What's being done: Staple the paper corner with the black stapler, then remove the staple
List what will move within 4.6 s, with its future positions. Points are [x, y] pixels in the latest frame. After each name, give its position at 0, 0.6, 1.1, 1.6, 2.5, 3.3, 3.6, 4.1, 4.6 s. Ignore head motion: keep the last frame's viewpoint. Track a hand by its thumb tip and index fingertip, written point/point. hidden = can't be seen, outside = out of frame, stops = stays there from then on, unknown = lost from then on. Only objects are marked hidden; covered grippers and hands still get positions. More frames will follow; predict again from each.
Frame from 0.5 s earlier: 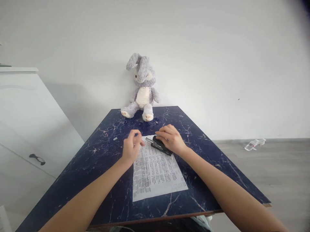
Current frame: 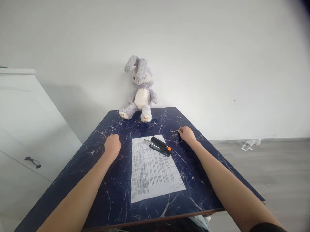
black stapler with orange button: [160, 146] [158, 143] [157, 143] [156, 147] [156, 148] [156, 147] [156, 147] [156, 147] [153, 149]
small strip of staples: hidden hidden [142, 137] [142, 139] [146, 146] hidden hidden hidden hidden
left hand: [116, 142]/[118, 141] [121, 137]/[126, 135] [144, 140]/[145, 137] [144, 140]/[145, 139] [147, 146]/[149, 146] [149, 149]/[150, 151] [147, 150]/[149, 151] [142, 152]/[144, 151] [146, 148]/[148, 147]
right hand: [180, 131]/[179, 130] [152, 146]/[152, 140] [155, 147]/[155, 144] [155, 151]/[154, 147] [156, 151]/[153, 147] [156, 150]/[154, 147] [156, 151]/[154, 147] [156, 151]/[155, 147] [151, 153]/[151, 149]

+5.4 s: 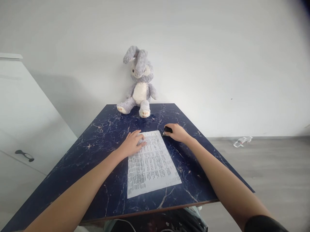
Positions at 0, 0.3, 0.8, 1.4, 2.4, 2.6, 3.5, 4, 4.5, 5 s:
black stapler with orange button: [169, 131] [165, 134] [166, 134] [164, 137] [157, 141] [155, 142] [154, 146] [161, 141] [165, 124] [150, 146]
printed paper: [151, 162] [150, 163] [150, 162] [149, 164] [148, 168] stops
left hand: [147, 144]/[146, 138] [146, 144]/[147, 136] [144, 143]/[146, 134] [151, 155]/[159, 148] [153, 162]/[160, 154] [152, 163]/[160, 154] [153, 163]/[159, 155] [152, 163]/[161, 153] [149, 141]/[152, 143] [137, 132]/[136, 139]
right hand: [166, 132]/[165, 130] [161, 136]/[159, 132] [163, 137]/[160, 133] [161, 142]/[159, 138] [152, 137]/[152, 141] [152, 135]/[152, 140] [150, 141]/[153, 141] [160, 149]/[158, 144] [165, 125]/[167, 124] [151, 146]/[151, 146]

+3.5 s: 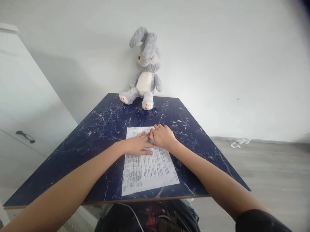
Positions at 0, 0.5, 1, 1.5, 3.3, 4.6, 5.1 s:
black stapler with orange button: [156, 139] [164, 135] [169, 117] [152, 139] [149, 142] [161, 136] [160, 136]
printed paper: [148, 160] [156, 154] stops
left hand: [153, 155]/[160, 148] [153, 155]/[162, 146] [151, 133]/[153, 135] [139, 123]/[138, 130] [145, 134]/[144, 138] [149, 147]/[149, 126] [148, 146]/[149, 126]
right hand: [151, 133]/[154, 134] [161, 142]/[159, 137] [168, 118]/[170, 118] [152, 139]/[152, 138] [141, 128]/[137, 121] [169, 140]/[159, 134] [170, 141]/[159, 133]

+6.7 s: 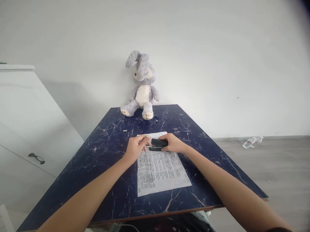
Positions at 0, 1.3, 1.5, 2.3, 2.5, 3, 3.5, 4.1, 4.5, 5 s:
black stapler with orange button: [159, 144] [160, 146] [160, 145] [160, 146] [160, 145] [156, 147] [170, 134] [177, 140] [173, 142] [168, 143]
printed paper: [159, 163] [159, 163] [159, 163] [159, 163] [159, 163] [159, 163] [159, 163] [153, 163] [153, 163] [151, 165]
small strip of staples: [125, 131] [139, 135] [142, 135] hidden hidden hidden hidden hidden hidden hidden
small strip of staples: hidden [164, 131] [167, 130] [176, 130] stops
left hand: [149, 137]/[150, 141] [127, 134]/[130, 134] [143, 137]/[145, 136] [149, 146]/[152, 148] [145, 147]/[150, 147] [148, 144]/[151, 138] [148, 144]/[149, 137] [144, 143]/[146, 139] [157, 158]/[162, 146] [157, 158]/[160, 147]
right hand: [161, 149]/[161, 146] [166, 132]/[164, 132] [158, 138]/[155, 141] [159, 138]/[157, 143] [158, 142]/[159, 145] [154, 149]/[155, 146] [168, 133]/[172, 134] [174, 142]/[176, 141] [171, 147]/[172, 144] [161, 139]/[166, 144]

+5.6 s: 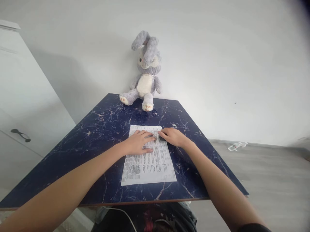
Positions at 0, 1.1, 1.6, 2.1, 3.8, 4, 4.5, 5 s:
black stapler with orange button: [164, 137] [160, 138] [178, 134] [158, 143] [149, 144] [149, 144] [164, 145] [161, 137]
left hand: [154, 151]/[157, 140] [155, 154]/[157, 137] [154, 151]/[157, 138] [141, 126]/[146, 128] [139, 125]/[144, 127] [144, 133]/[149, 131] [148, 139]/[149, 132] [141, 135]/[147, 131]
right hand: [158, 132]/[165, 139] [154, 139]/[158, 139] [171, 135]/[173, 133] [153, 140]/[156, 139] unknown

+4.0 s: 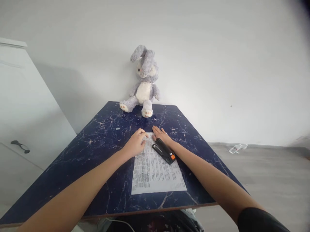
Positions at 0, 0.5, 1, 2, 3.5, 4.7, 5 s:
black stapler with orange button: [164, 151] [164, 151] [160, 143] [160, 144] [156, 140] stops
small strip of staples: hidden hidden hidden hidden [140, 128] [176, 129] [172, 128]
small strip of staples: [118, 128] [118, 128] [118, 128] [118, 128] [118, 128] [119, 128] [127, 130]
left hand: [145, 140]/[149, 138] [148, 145]/[150, 139] [142, 141]/[148, 138] [142, 131]/[145, 133] [140, 128]/[138, 127] [117, 129]/[119, 130] [122, 129]/[126, 126]
right hand: [151, 136]/[150, 128] [161, 152]/[165, 146] [159, 143]/[154, 141] [170, 149]/[157, 138] [156, 144]/[155, 141] [176, 129]/[176, 128] [170, 128]/[168, 127]

